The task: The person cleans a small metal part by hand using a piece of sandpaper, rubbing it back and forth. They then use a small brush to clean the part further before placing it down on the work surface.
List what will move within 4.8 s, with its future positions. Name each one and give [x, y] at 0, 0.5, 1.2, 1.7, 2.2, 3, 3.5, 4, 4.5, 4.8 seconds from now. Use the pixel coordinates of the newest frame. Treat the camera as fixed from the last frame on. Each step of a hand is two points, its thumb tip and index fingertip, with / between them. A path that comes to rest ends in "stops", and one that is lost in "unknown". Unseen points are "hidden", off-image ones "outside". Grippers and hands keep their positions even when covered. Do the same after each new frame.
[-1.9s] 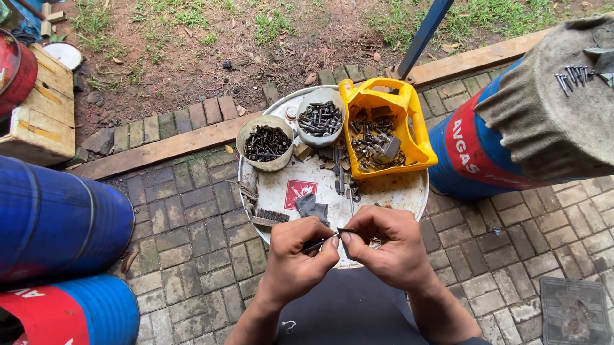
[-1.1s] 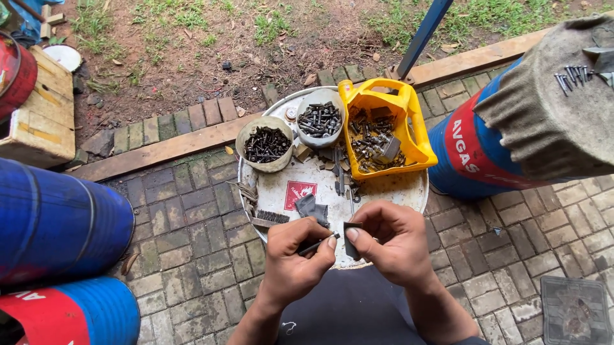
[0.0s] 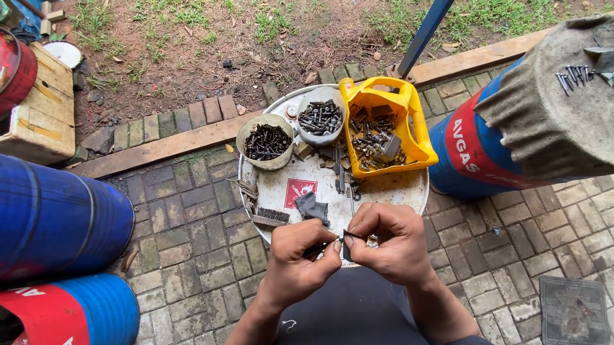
small folded piece of sandpaper: [348, 244] [348, 244] [350, 241] [343, 231] [343, 234] [345, 231] [345, 230] [344, 232] [344, 239] [344, 239]
left hand: [340, 241]/[332, 250] [338, 240]/[332, 249] [337, 237]/[329, 246] [332, 241]/[325, 251] [335, 243]/[326, 254] [340, 246]/[329, 259] [339, 247]/[328, 258] [337, 244]/[328, 255] [338, 254]/[326, 265] [339, 255]/[327, 266]
right hand: [346, 238]/[361, 240] [346, 237]/[361, 240] [346, 234]/[360, 236] [344, 244]/[350, 240] [343, 253]/[349, 247] [342, 256]/[344, 247] [343, 250]/[346, 244] [343, 253]/[347, 249] [348, 265]/[349, 256] [347, 267]/[347, 256]

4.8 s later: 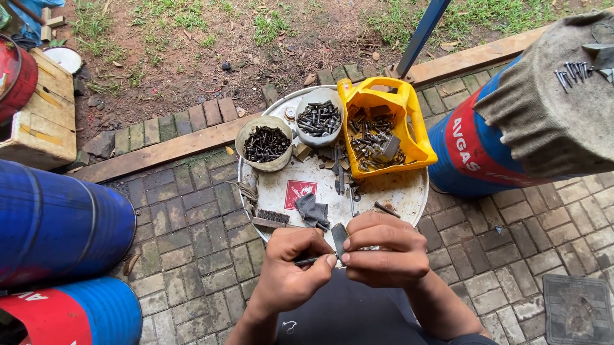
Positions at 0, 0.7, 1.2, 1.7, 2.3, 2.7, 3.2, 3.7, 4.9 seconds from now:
small folded piece of sandpaper: [341, 239] [342, 223] [346, 226] [346, 234] [353, 253] stops
left hand: [337, 256]/[325, 267] [333, 256]/[323, 267] [326, 243]/[317, 253] [332, 245]/[326, 254] [336, 246]/[329, 257] stops
right hand: [344, 267]/[344, 256] [342, 237]/[344, 233] [352, 236]/[351, 228] [344, 246]/[348, 209] [346, 241]/[345, 236] [347, 243]/[346, 239] stops

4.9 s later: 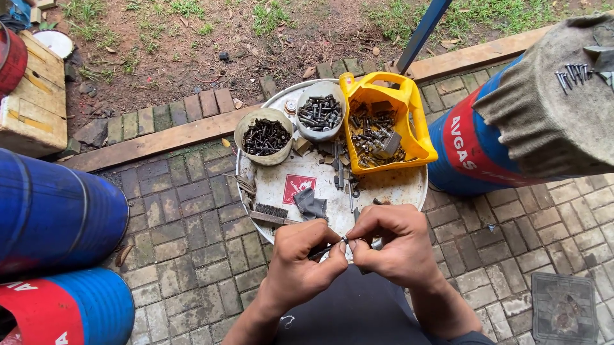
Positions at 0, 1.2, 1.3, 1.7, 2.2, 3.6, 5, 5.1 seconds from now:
small folded piece of sandpaper: [359, 255] [351, 250] [351, 250] [352, 249] [358, 232] [355, 238] [351, 249] [350, 249]
right hand: [353, 241]/[350, 240] [350, 232]/[354, 232] [351, 233]/[355, 233] [352, 226]/[356, 230] [358, 222]/[361, 213] [347, 243]/[363, 228] [347, 242]/[349, 232] [345, 241]/[349, 233]

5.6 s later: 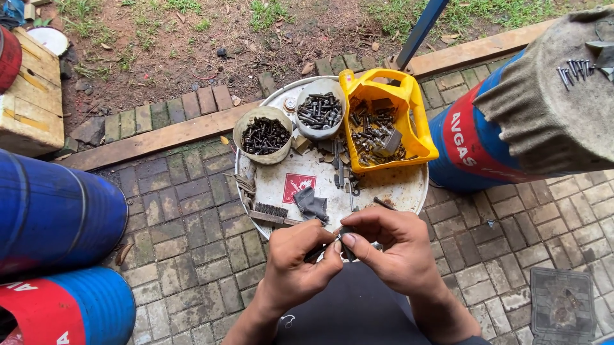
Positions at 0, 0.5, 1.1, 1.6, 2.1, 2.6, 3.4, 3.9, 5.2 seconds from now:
dark metal bolt: [324, 245] [323, 241] [322, 245] [320, 242] [321, 245] [316, 246] [333, 244] [325, 252] [322, 217]
small folded piece of sandpaper: [346, 242] [341, 235] [342, 243] [341, 240] [350, 228] [342, 242] [351, 232] [350, 233] hidden
left hand: [336, 242]/[332, 248] [333, 235]/[330, 241] [335, 244]/[327, 251] [334, 239]/[329, 246] [334, 238]/[328, 245] [331, 239]/[327, 244] [329, 244]/[335, 251] [320, 253]/[329, 255] [321, 220]/[329, 224]
right hand: [346, 238]/[344, 225] [339, 227]/[342, 218] [341, 238]/[342, 230] [340, 234]/[342, 227] [348, 220]/[354, 212] [339, 238]/[339, 226] [350, 228]/[353, 213] [346, 238]/[351, 220] [354, 194]/[346, 195]

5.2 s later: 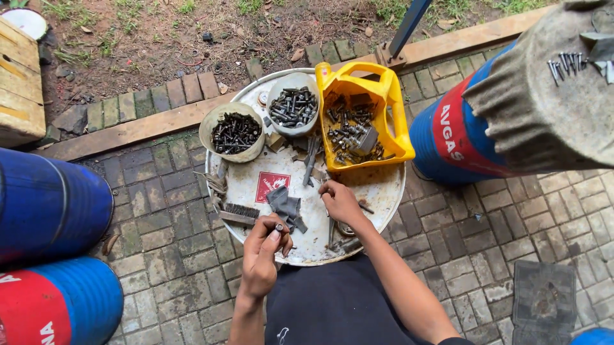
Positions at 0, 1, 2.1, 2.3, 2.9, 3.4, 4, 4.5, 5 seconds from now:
dark metal bolt: [278, 228] [286, 214] [307, 240] [314, 247] [321, 250] [321, 245] stops
thin brush with a pale handle: hidden hidden [366, 209] [386, 244] [392, 246] [397, 254] [407, 245] [405, 256] [402, 272]
left hand: [276, 231]/[286, 235] [285, 218]/[297, 216] [307, 242]/[308, 250] [313, 248]/[311, 256] [318, 252]/[311, 259] [320, 248]/[315, 256] [323, 247]/[315, 255] [324, 254]/[312, 260] [325, 248]/[318, 256]
right hand: [327, 195]/[319, 196] [339, 174]/[320, 174] [351, 215]/[355, 211] [374, 252]/[386, 246] [372, 250]/[390, 247] [374, 255]/[394, 254] [380, 243]/[401, 246] [376, 259]/[381, 254] [366, 265]/[385, 266]

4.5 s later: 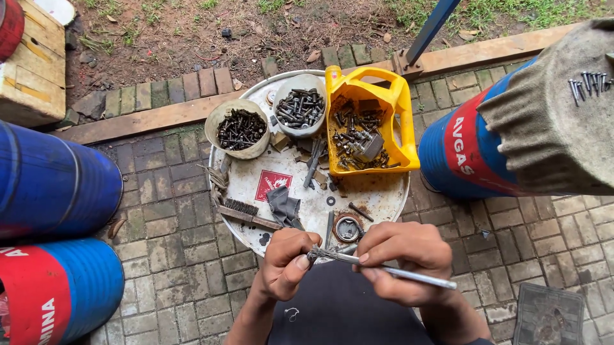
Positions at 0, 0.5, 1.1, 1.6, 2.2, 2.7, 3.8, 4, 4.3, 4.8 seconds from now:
dark metal bolt: [312, 254] [311, 250] [316, 254] [312, 261] [308, 264] [259, 219] [258, 263] [253, 255] [221, 245] [201, 217]
thin brush with a pale handle: [385, 268] [380, 286] [394, 276] [401, 268] [334, 261] [313, 192] [328, 241] [302, 186] [298, 196] [292, 213]
left hand: [308, 258]/[297, 263] [310, 252]/[304, 259] [314, 256]/[308, 263] [310, 263]/[307, 270] [304, 265]/[307, 271] [254, 222]/[271, 226] [257, 267]/[265, 278] [250, 260]/[264, 263] [219, 249]/[234, 247] [198, 220]/[212, 219]
right hand: [358, 268]/[364, 264] [347, 274]/[366, 276] [356, 263]/[381, 269] [408, 261]/[368, 267] [335, 262]/[326, 250] [318, 196]/[317, 190] [340, 216]/[343, 205] [306, 196]/[307, 193] [275, 196]/[282, 182] [247, 182]/[263, 173]

